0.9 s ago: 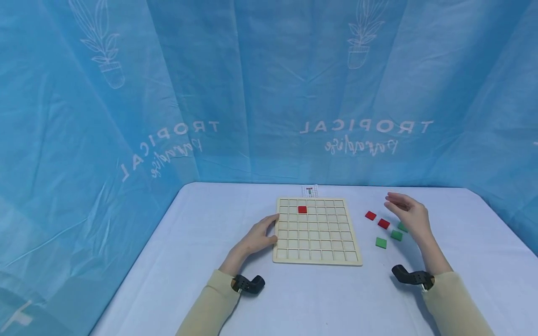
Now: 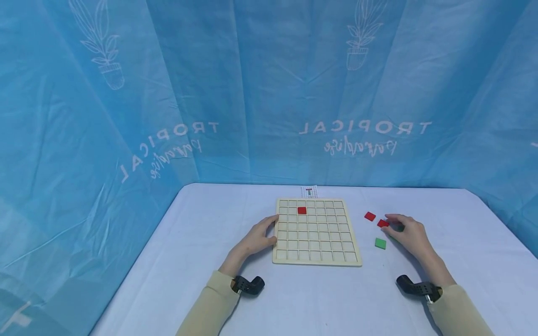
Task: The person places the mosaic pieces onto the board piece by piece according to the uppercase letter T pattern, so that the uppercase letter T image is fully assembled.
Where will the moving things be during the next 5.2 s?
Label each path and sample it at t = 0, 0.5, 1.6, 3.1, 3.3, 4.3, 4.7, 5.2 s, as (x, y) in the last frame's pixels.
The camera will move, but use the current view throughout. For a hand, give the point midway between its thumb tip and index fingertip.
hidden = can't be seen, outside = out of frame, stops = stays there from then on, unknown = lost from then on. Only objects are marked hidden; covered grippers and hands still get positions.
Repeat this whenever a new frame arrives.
red square tile: (382, 224) (386, 209) (324, 192) (311, 210) stops
right hand: (378, 221) (381, 206) (320, 190) (306, 208) (305, 207) (359, 187) (372, 197) (366, 213)

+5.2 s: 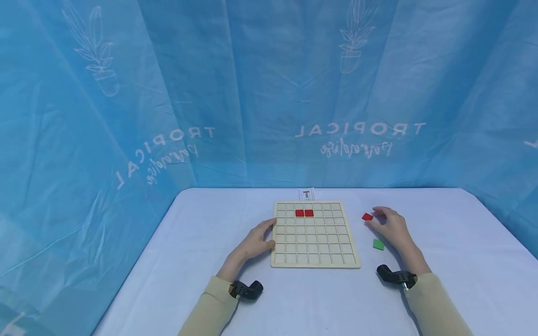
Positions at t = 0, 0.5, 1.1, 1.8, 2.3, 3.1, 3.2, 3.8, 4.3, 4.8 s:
red square tile: (367, 217) (369, 215) (359, 194) (322, 196) (319, 204) (318, 212) stops
right hand: (363, 214) (364, 212) (356, 193) (319, 194) (315, 202) (313, 209) (314, 206) (365, 185) (400, 206) (399, 222)

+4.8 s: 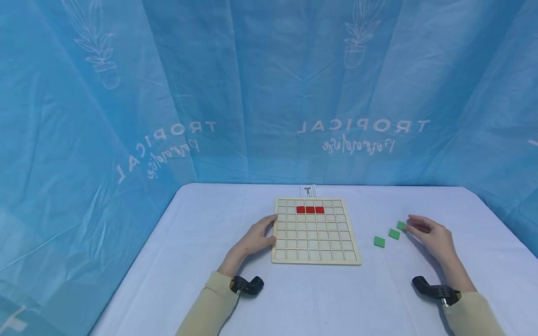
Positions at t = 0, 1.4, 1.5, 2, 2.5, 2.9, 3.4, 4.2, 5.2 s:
green square tile: (402, 226) (397, 195) (387, 191) (335, 188) (318, 197) (313, 207) (311, 216) stops
right hand: (400, 220) (396, 194) (385, 189) (335, 186) (316, 195) (310, 204) (307, 213) (306, 214) (355, 189)

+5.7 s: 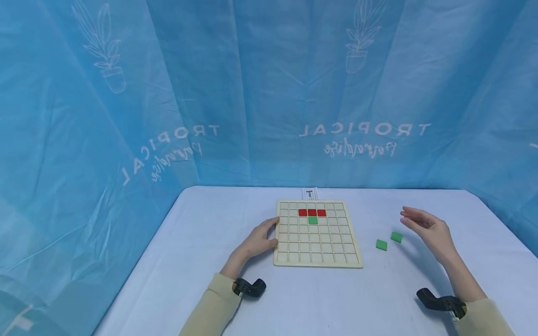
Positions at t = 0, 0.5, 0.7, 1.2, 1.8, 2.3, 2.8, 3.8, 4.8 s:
green square tile: (397, 237) (397, 237) (396, 237) (396, 236) (395, 210) (341, 202) (318, 211) (313, 228) (314, 228)
right hand: (395, 214) (395, 229) (392, 233) (393, 234) (391, 208) (341, 200) (316, 207) (310, 224) (341, 203)

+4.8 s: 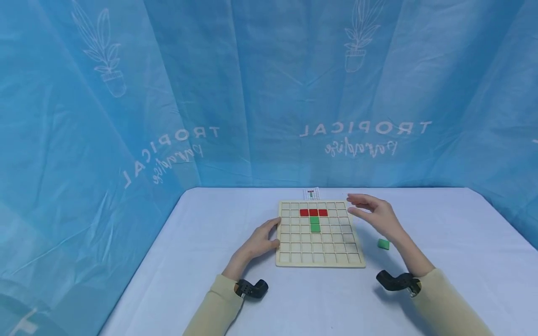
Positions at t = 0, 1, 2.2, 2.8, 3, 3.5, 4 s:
green square tile: (383, 244) (383, 244) (361, 206) (316, 219) (315, 225) (316, 234) (316, 236)
right hand: (343, 203) (382, 236) (360, 205) (314, 215) (312, 221) (311, 232) (311, 234)

